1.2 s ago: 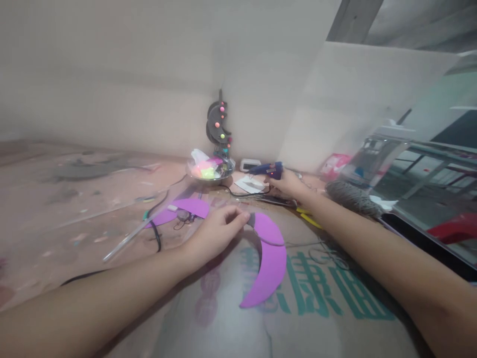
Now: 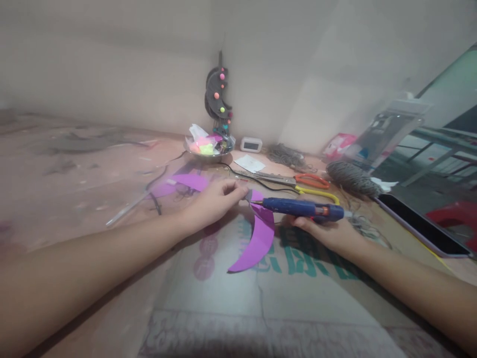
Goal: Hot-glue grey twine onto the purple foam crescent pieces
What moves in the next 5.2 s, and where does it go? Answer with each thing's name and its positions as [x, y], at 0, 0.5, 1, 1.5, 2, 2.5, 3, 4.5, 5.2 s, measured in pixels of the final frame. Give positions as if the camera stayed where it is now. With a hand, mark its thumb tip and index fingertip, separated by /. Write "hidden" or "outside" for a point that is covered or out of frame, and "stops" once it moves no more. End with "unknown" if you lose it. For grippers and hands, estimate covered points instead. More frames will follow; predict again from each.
blue hot glue gun: [300, 208] [298, 208] [297, 209] [298, 210] [298, 210] [298, 209] [300, 207] [303, 202] [310, 195]
right hand: [289, 219]/[293, 220] [286, 218]/[294, 218] [285, 218]/[298, 219] [285, 218]/[297, 220] [284, 219]/[299, 220] [284, 219]/[299, 221] [285, 216]/[298, 217] [290, 207]/[295, 212] [299, 201]/[299, 214]

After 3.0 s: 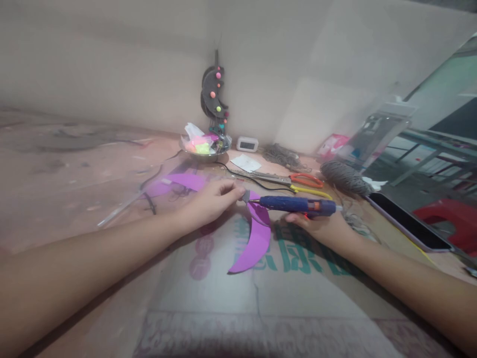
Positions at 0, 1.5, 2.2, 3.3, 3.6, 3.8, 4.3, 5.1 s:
blue hot glue gun: [295, 205] [298, 200] [305, 193] [299, 200] stops
right hand: [281, 214]/[293, 215] [286, 206]/[290, 210] [294, 200]/[295, 212] [289, 207]/[295, 210] [287, 206]/[293, 208] [286, 206]/[293, 209] [285, 206]/[293, 210] [285, 204]/[290, 206]

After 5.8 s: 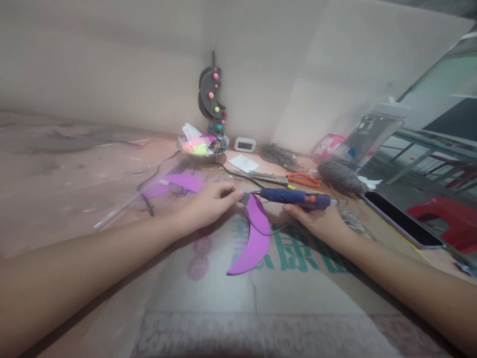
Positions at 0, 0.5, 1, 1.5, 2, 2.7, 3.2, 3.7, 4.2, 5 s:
purple foam crescent with twine-wrapped tip: [259, 234] [262, 229] [263, 231] [263, 231] [261, 228] [260, 240] [259, 247] [259, 248] [259, 250] [262, 259]
blue hot glue gun: [293, 197] [315, 170] [267, 146] [262, 154] stops
grey twine strand: [270, 234] [276, 222] [277, 224] [276, 224] [273, 223] [262, 196] [262, 200] [260, 210] [257, 210] [256, 211]
left hand: [245, 193]/[236, 206] [244, 190]/[234, 204] [245, 192]/[235, 206] [245, 190]/[235, 205] [245, 189]/[232, 205] [247, 197]/[238, 212] [249, 204]/[237, 217] [249, 205]/[237, 218] [248, 205]/[236, 218] [252, 213]/[239, 223]
right hand: [282, 203]/[286, 206] [307, 174]/[297, 186] [265, 155]/[271, 156] [277, 156]/[281, 152] [273, 220]/[262, 207] [269, 188]/[269, 194] [269, 193]/[267, 197] [265, 205]/[255, 183] [263, 208]/[262, 211] [259, 207]/[259, 211]

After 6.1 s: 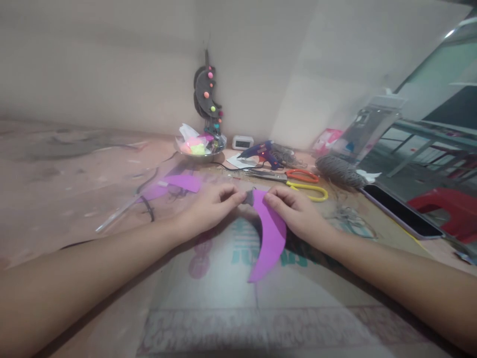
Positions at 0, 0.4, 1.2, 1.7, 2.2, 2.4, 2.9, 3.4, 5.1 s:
purple foam crescent with twine-wrapped tip: [273, 229] [277, 233] [276, 234] [275, 234] [276, 226] [276, 225] [277, 239] [278, 239] [275, 223]
grey twine strand: [253, 189] [250, 194] [250, 197] [250, 196] [255, 189] [256, 188] [259, 197] [260, 198] [255, 189]
left hand: [247, 195]/[237, 209] [255, 208]/[249, 210] [252, 201]/[243, 215] [248, 197]/[238, 214] [239, 184]/[239, 194] [246, 193]/[240, 208] [250, 204]/[244, 217] [251, 205]/[246, 217] [246, 195]/[240, 211]
right hand: [264, 196]/[270, 210] [261, 198]/[270, 212] [261, 200]/[269, 213] [260, 201]/[268, 214] [266, 192]/[273, 207] [267, 191]/[273, 205] [255, 209]/[260, 216] [261, 199]/[266, 217] unknown

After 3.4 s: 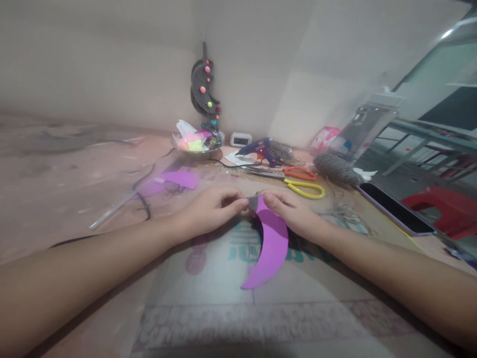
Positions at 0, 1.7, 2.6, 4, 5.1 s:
purple foam crescent with twine-wrapped tip: [275, 236] [272, 220] [273, 231] [270, 228] [271, 226]
grey twine strand: [257, 195] [252, 186] [256, 193] [257, 188] [257, 188]
left hand: [248, 202]/[243, 214] [243, 192]/[237, 207] [247, 200]/[242, 210] [247, 200]/[251, 189] [246, 195]/[249, 191]

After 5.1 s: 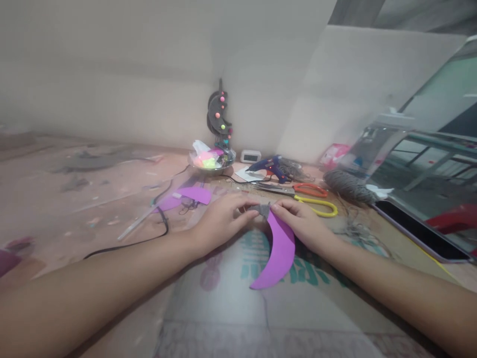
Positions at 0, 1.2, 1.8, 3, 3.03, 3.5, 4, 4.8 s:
purple foam crescent with twine-wrapped tip: [283, 245] [279, 226] [275, 212] [262, 171] [261, 170] [265, 181] [274, 186] [268, 176]
blue hot glue gun: [268, 165] [268, 165] [268, 165] [268, 165] [268, 165] [268, 165] [285, 161] [322, 153]
grey twine strand: [268, 206] [262, 215] [268, 213] [259, 216] [259, 218] [260, 229] [265, 234] [258, 227]
left hand: [257, 213]/[260, 208] [249, 198]/[248, 210] [255, 201]/[245, 222] [239, 187]/[235, 201] [240, 187]/[235, 201] [242, 189]/[239, 205] [247, 195]/[242, 210] [245, 193]/[243, 204]
right hand: [269, 206]/[274, 220] [270, 209]/[269, 214] [285, 214]/[280, 218] [277, 246]/[265, 242] [277, 250]/[266, 249] [301, 178]/[302, 184] unknown

